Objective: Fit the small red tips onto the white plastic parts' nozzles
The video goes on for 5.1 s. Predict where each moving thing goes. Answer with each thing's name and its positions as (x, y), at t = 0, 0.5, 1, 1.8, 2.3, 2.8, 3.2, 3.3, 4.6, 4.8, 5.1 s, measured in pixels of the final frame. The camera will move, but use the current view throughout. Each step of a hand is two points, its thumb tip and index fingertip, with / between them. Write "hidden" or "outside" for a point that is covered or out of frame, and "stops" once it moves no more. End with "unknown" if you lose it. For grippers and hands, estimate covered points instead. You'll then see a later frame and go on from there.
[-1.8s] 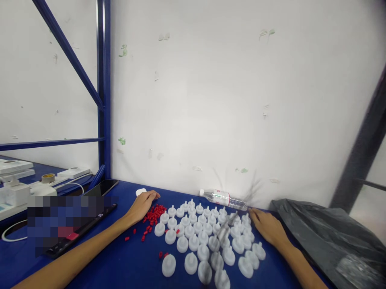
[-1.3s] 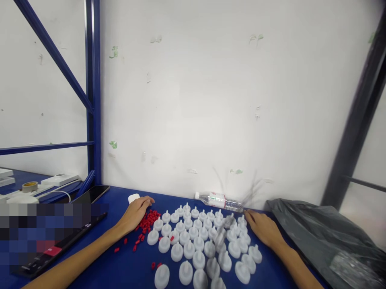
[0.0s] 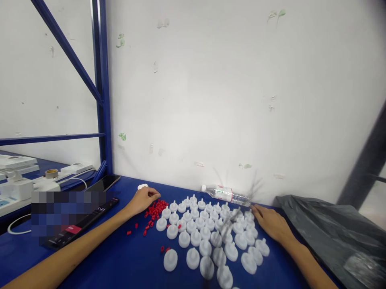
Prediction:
left hand: (160, 194)/(161, 198) (162, 198)/(161, 200) (163, 193)/(162, 196) (164, 197)/(162, 200) (161, 198)/(161, 198) (159, 195)/(161, 194) (159, 193)/(161, 193) (158, 193)/(161, 193) (159, 182)/(157, 187) (156, 182)/(155, 188) (157, 183)/(155, 191)

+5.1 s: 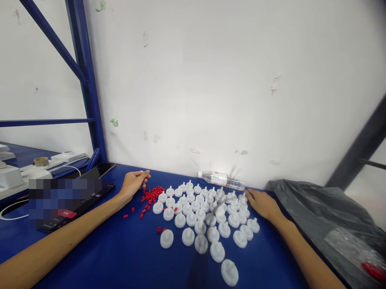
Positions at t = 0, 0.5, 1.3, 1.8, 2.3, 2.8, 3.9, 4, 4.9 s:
white plastic nozzle cap: hidden hidden (225, 197) (215, 192) (195, 204) (190, 211) (192, 210) (192, 212) (187, 217)
small red tip: hidden hidden hidden (165, 176) (184, 209) hidden hidden hidden (179, 231)
left hand: (152, 170)/(150, 177) (153, 167)/(150, 177) (157, 169)/(154, 174) (165, 180)/(166, 178) (178, 215)/(184, 208) (176, 220)/(186, 216) (171, 212)/(186, 210) (173, 213)/(186, 210) (182, 238)/(195, 230)
right hand: (246, 192)/(246, 196) (245, 181)/(248, 188) (220, 195)/(226, 202) (212, 193)/(206, 185) (194, 207)/(192, 195) (190, 213)/(186, 203) (191, 213)/(185, 200) (192, 212)/(185, 200) (189, 220)/(175, 215)

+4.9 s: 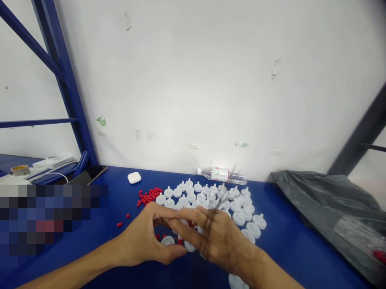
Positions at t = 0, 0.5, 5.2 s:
white plastic nozzle cap: (188, 224) (220, 182) (262, 192)
small red tip: (180, 242) (221, 178) (265, 186)
left hand: (184, 250)/(199, 238) (169, 197)/(177, 198) (162, 176)/(165, 180)
right hand: (190, 227)/(174, 223) (220, 186)/(214, 172) (258, 165)/(256, 170)

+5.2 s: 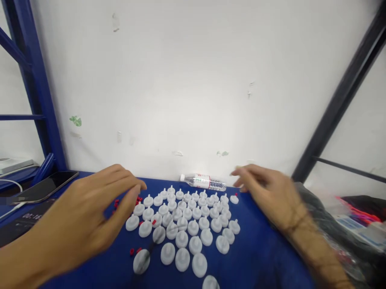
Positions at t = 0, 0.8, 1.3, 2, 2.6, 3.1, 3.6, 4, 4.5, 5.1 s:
white plastic nozzle cap: hidden (223, 197) (217, 190) (172, 226) (167, 221) (180, 230) (179, 232) (207, 193) (238, 206) hidden
small red tip: hidden hidden hidden hidden (162, 231) (159, 251) (193, 210) (211, 187) (241, 199) hidden
left hand: (140, 188)/(143, 192) (116, 199)/(116, 200) (126, 187)/(127, 189) (159, 223)/(166, 221) (164, 231)/(165, 213) (158, 256)/(165, 218) unknown
right hand: (233, 175)/(231, 180) (226, 193)/(225, 196) (213, 187)/(211, 185) (163, 231)/(168, 219) (171, 225)/(167, 223) (169, 239)/(160, 239) (166, 242)/(158, 244) (207, 189)/(207, 188) (239, 202)/(238, 203) (227, 201)/(224, 201)

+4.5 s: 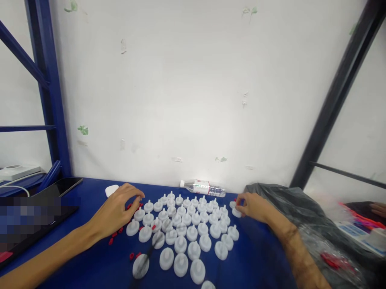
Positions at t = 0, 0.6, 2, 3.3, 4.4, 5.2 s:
small red tip: (240, 204) hidden (237, 211) stops
white plastic nozzle cap: hidden hidden (193, 209) (171, 224) (169, 233) (226, 206)
small red tip: hidden hidden (140, 195) (164, 232) hidden (229, 199)
left hand: (141, 197)/(144, 198) (135, 197)/(136, 198) (142, 195)/(142, 196) (157, 232)/(163, 229) (161, 259)/(169, 222) (135, 194)/(138, 196)
right hand: (238, 207)/(238, 208) (227, 206)/(224, 207) (191, 208)/(188, 205) (174, 228)/(165, 218) (165, 242)/(153, 240) (230, 200)/(227, 200)

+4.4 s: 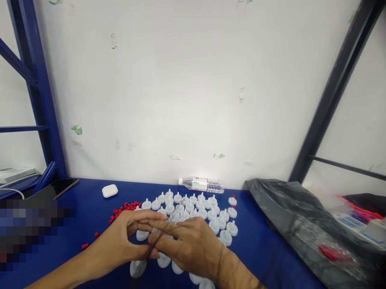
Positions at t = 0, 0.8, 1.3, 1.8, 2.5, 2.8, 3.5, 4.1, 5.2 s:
white plastic nozzle cap: (164, 231) (225, 203) hidden hidden hidden hidden (223, 205) stops
white plastic nozzle cap: hidden hidden hidden hidden hidden hidden (182, 206) (172, 221) (156, 230)
small red tip: hidden hidden hidden hidden hidden hidden (153, 206) (160, 222) hidden
left hand: (158, 258)/(166, 220) (132, 193)/(136, 195) (138, 200)/(141, 203) (137, 198)/(138, 205) (134, 195)/(136, 201) (135, 197)/(135, 201) (153, 204)/(155, 207) (155, 219)/(161, 223) unknown
right hand: (162, 241)/(149, 239) (228, 196)/(225, 196) (213, 192)/(212, 199) (212, 192)/(211, 198) (209, 190)/(204, 191) (204, 194)/(200, 192) (192, 215)/(176, 215) (180, 227)/(162, 228) (161, 241)/(151, 217)

